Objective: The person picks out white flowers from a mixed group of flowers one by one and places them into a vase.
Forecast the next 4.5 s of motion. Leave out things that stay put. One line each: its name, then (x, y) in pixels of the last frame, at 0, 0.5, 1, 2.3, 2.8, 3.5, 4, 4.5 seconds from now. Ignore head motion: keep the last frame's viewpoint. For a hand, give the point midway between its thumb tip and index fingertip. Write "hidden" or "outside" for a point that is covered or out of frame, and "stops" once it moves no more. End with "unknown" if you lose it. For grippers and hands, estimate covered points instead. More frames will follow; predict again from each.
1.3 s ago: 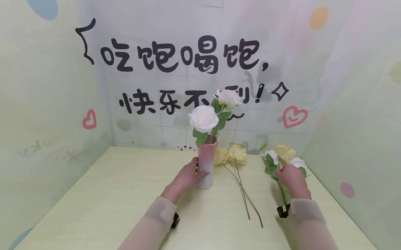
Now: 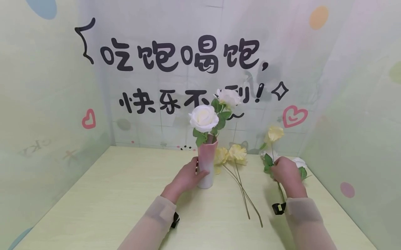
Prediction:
yellow flower: (273, 150) (250, 156) (247, 168) stops
pinkish white rose with leaves: (271, 169) (271, 169) (271, 169) (274, 171) (271, 172) (272, 161) (269, 153) (266, 147)
right hand: (269, 169) (250, 173) (247, 182) (275, 187) (270, 186) (266, 176) (265, 166) (261, 158)

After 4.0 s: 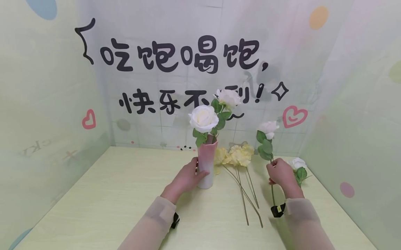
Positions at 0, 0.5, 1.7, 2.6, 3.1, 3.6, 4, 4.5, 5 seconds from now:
pinkish white rose with leaves: (269, 153) (266, 147) (265, 138) (268, 126) (277, 116) (277, 111) (264, 109) (236, 113) (224, 131)
right hand: (264, 166) (261, 159) (257, 150) (255, 136) (256, 122) (252, 117) (240, 118) (221, 127) (212, 145)

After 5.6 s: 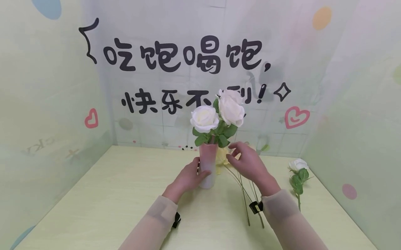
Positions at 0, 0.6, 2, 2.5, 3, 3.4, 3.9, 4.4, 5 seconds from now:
white rose with leaves: (298, 182) (298, 182) (297, 181) (293, 180) (289, 180) (285, 173) (283, 163) (282, 159) (279, 156)
right hand: (222, 152) (227, 163) (290, 179) unknown

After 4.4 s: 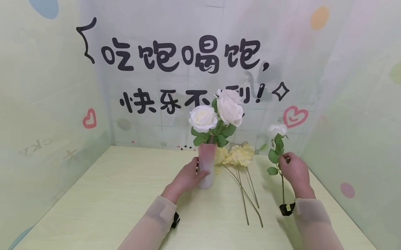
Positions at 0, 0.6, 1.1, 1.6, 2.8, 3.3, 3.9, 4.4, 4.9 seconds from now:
white rose with leaves: (280, 158) (277, 156) (278, 148) (277, 144) (269, 122) (259, 124) (228, 124) (227, 120) (218, 135)
right hand: (275, 157) (272, 153) (273, 147) (272, 144) (257, 123) (245, 123) (219, 126) (218, 122) (210, 139)

